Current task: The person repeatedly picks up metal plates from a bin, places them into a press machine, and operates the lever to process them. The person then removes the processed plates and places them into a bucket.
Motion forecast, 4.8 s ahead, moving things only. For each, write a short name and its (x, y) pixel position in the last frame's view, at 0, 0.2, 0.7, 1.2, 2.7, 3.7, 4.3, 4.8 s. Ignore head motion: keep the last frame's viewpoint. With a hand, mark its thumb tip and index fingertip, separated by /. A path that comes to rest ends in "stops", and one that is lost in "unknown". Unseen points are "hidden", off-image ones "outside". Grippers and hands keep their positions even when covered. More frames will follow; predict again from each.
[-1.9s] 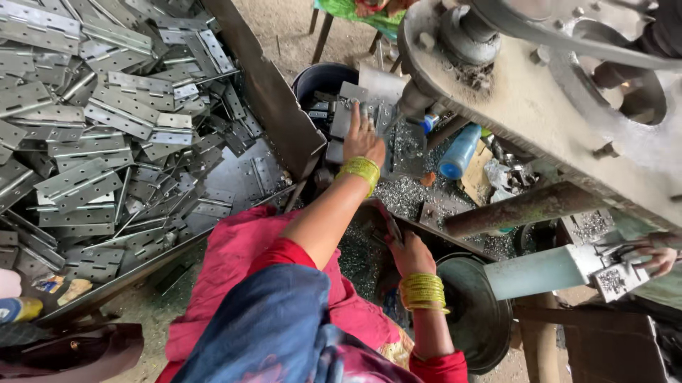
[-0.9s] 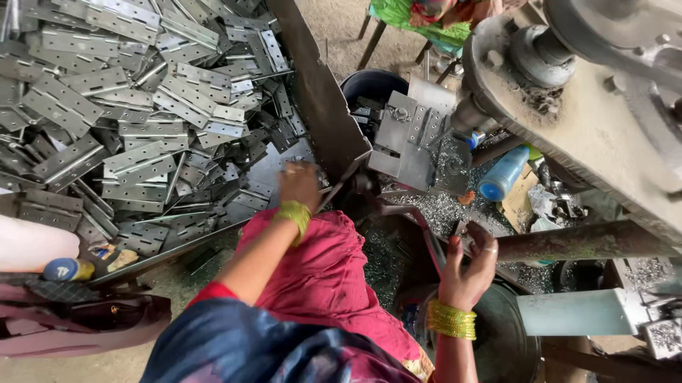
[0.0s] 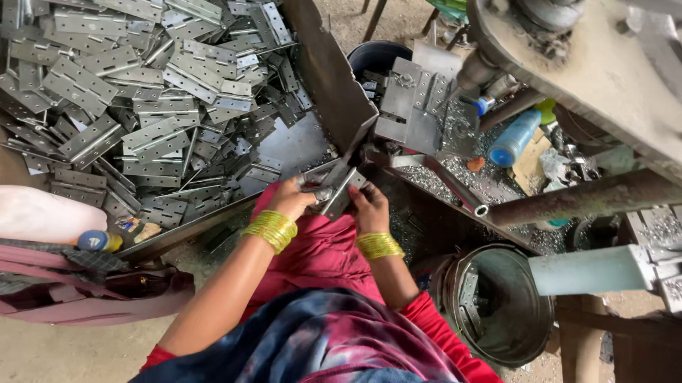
bent metal press lever: (448, 181) (448, 181) (436, 189) (425, 213) (431, 191) (418, 223) (421, 219) (432, 212)
steel hinge plate with holes: (337, 188) (391, 156) (420, 131) (422, 120) (423, 137) (428, 118) (429, 103) (426, 92)
left hand: (323, 190)/(324, 179) (370, 165)/(374, 143) (410, 161)/(403, 162) (416, 143)/(413, 132) (402, 157)/(412, 145) (421, 141)/(414, 147) (416, 138)/(414, 136) (420, 130)/(419, 116)
right hand: (353, 187)/(351, 179) (411, 164)/(449, 139) (429, 211)/(441, 195) (426, 230)/(437, 230) (446, 192)/(483, 174) (412, 231)/(426, 233) (414, 231)/(429, 234) (427, 229)/(439, 231)

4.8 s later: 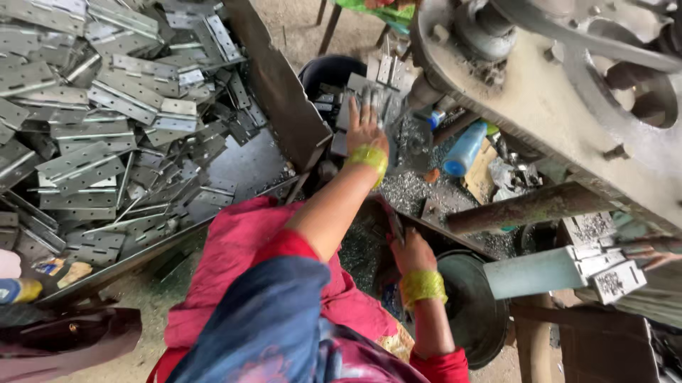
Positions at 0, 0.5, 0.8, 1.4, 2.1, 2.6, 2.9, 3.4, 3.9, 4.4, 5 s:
bent metal press lever: (393, 221) (396, 223) (406, 198) (406, 198) (391, 208) (389, 208) (390, 202) (389, 210) (386, 223) (380, 234) (387, 227)
steel hinge plate with holes: (379, 107) (389, 95) stops
steel hinge plate with holes: hidden hidden hidden (227, 161) (299, 156) (374, 145) (375, 135) (378, 136) (382, 125) (383, 114) (381, 105)
left hand: (377, 143)/(375, 129) (378, 157)/(380, 141) (252, 124)/(253, 114) (224, 163)/(227, 152) (280, 144)/(298, 137) (376, 175)/(372, 173) (375, 168)/(366, 161) (375, 163)/(367, 159) (380, 153)/(371, 156) (380, 140)/(377, 133) (381, 134)/(378, 125)
right hand: (390, 239)/(401, 240) (399, 236)/(407, 241) (429, 191)/(439, 189) (290, 202)/(288, 186) (386, 225)/(403, 218) (377, 224)/(397, 209) (381, 217)/(402, 207) (383, 230)/(399, 221) (381, 240)/(394, 244) stops

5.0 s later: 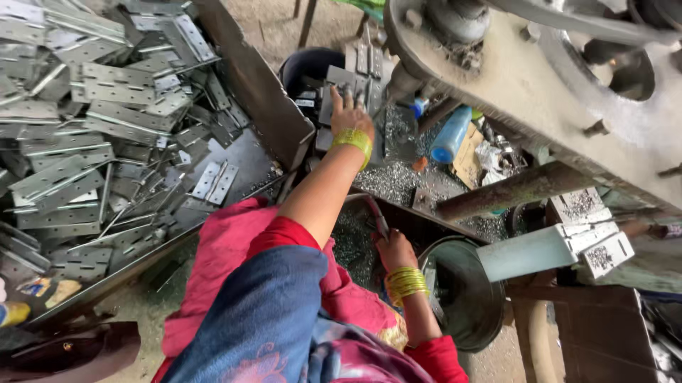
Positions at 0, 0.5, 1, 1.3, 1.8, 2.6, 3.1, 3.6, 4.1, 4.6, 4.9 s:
bent metal press lever: (379, 219) (382, 215) (386, 203) (386, 203) (383, 203) (379, 216) (383, 208) (378, 218) (383, 218) (385, 203) (385, 203)
steel hinge plate with holes: (364, 98) (364, 101) (376, 127) (360, 147) (364, 127) (362, 127) (363, 105) (363, 99) (368, 97) stops
steel hinge plate with holes: (215, 182) (215, 182) (215, 182) (215, 182) (215, 182) (215, 182) (215, 182) (215, 182) (215, 182) (228, 176) (226, 178)
left hand: (366, 127)/(363, 118) (359, 140)/(359, 132) (387, 137)/(378, 145) (367, 166)/(362, 156) (366, 148)/(355, 150) (361, 160)/(353, 162) (362, 128)/(353, 126) (365, 126)/(357, 114) (302, 172)/(306, 161) (232, 179)/(227, 173) (229, 180)/(220, 170)
right hand: (374, 236)/(386, 240) (384, 225)/(397, 223) (403, 193)/(412, 187) (397, 194)/(402, 192) (383, 214)/(396, 208) (377, 229)/(390, 231) (380, 231)/(390, 228) (379, 235)/(389, 237) (402, 215)/(409, 208) (409, 189)/(418, 186) (403, 191)/(413, 188)

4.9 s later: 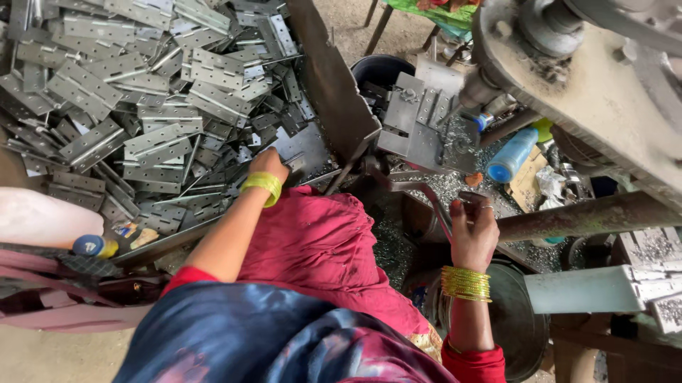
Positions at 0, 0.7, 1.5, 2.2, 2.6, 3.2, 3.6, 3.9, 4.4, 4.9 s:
bent metal press lever: (437, 209) (437, 209) (422, 224) (422, 231) (418, 232) (437, 215) (430, 202) (417, 230) stops
steel hinge plate with holes: (286, 165) (421, 142) (426, 123) (427, 107) (428, 103) (427, 140) (424, 143) (429, 133) (426, 123) (425, 113)
left hand: (285, 168)/(280, 158) (414, 170)/(406, 167) (422, 154)/(411, 154) (418, 145)/(417, 133) (422, 129)/(422, 113) (445, 150)/(440, 147) (418, 173)/(411, 169) (422, 159)/(411, 157) (421, 153)/(414, 152) (416, 145)/(415, 135)
right hand: (454, 202)/(465, 200) (436, 206)/(446, 203) (417, 247)/(429, 254) (417, 249)/(428, 254) (406, 253)/(417, 257) (456, 198)/(467, 192) (434, 206)/(448, 197) (412, 238)/(425, 241) (409, 244)/(422, 244) (407, 248)/(419, 251)

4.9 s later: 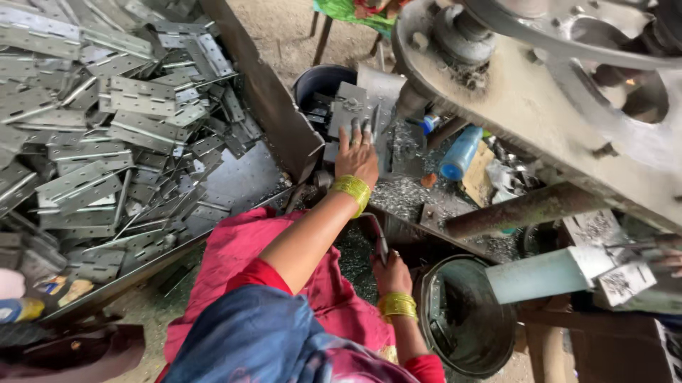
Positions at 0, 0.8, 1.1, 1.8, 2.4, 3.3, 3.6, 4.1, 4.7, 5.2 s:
bent metal press lever: (380, 237) (392, 229) (404, 212) (404, 212) (404, 212) (381, 240) (391, 228) (388, 230) (379, 240) (381, 240)
steel hinge plate with holes: (371, 122) (377, 104) stops
steel hinge plate with holes: (142, 97) (142, 97) (143, 100) (284, 201) (355, 183) (372, 143) (373, 145) (375, 134) (374, 123) (374, 112)
left hand: (369, 153)/(368, 143) (330, 195)/(339, 183) (182, 127)/(173, 111) (284, 195)/(280, 194) (333, 184)/(348, 164) (377, 170)/(372, 180) (379, 170)/(367, 168) (381, 160)/(370, 160) (370, 145)/(368, 138) (374, 136)/(376, 125)
right hand: (375, 255)/(387, 256) (409, 236)/(416, 230) (426, 211)/(437, 211) (319, 225)/(321, 208) (364, 203)/(387, 171) (375, 260)/(388, 258) (387, 242)/(400, 240) (383, 248)/(397, 251) (374, 254)/(385, 255) (372, 259)/(384, 260)

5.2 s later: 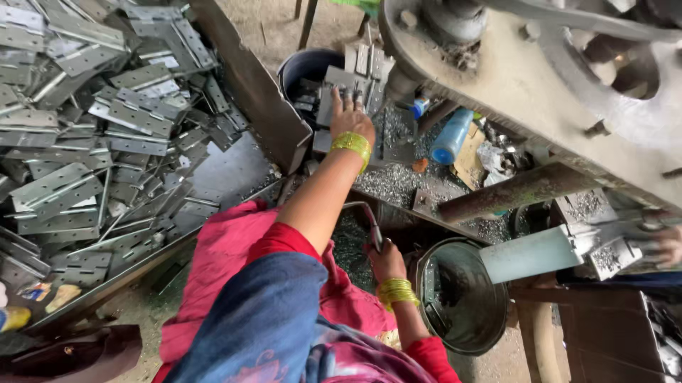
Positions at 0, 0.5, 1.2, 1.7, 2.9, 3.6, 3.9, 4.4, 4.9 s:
bent metal press lever: (374, 227) (384, 200) (384, 200) (370, 227) (382, 216) (377, 224) (387, 212) (381, 185) (381, 185)
steel hinge plate with holes: (362, 98) (383, 133) (365, 136) (363, 123) (362, 110) (367, 97) (372, 101) stops
steel hinge plate with holes: (53, 191) (53, 191) (53, 191) (53, 191) (53, 191) (53, 191) (53, 191) (64, 187) (144, 145)
left hand: (363, 122)/(364, 110) (377, 146)/(388, 132) (370, 159)/(361, 169) (360, 149)/(354, 150) (355, 142)/(355, 138) (374, 125)/(372, 127) (337, 173)/(345, 155) (95, 202)/(70, 174) (156, 163)/(150, 138)
right hand: (366, 246)/(378, 246) (409, 188)/(437, 173) (384, 196)/(404, 184) (367, 241)/(382, 235) (377, 237)/(388, 237) (370, 244)/(382, 244) (386, 235)/(400, 231) (410, 190)/(421, 194) (399, 198)/(407, 195)

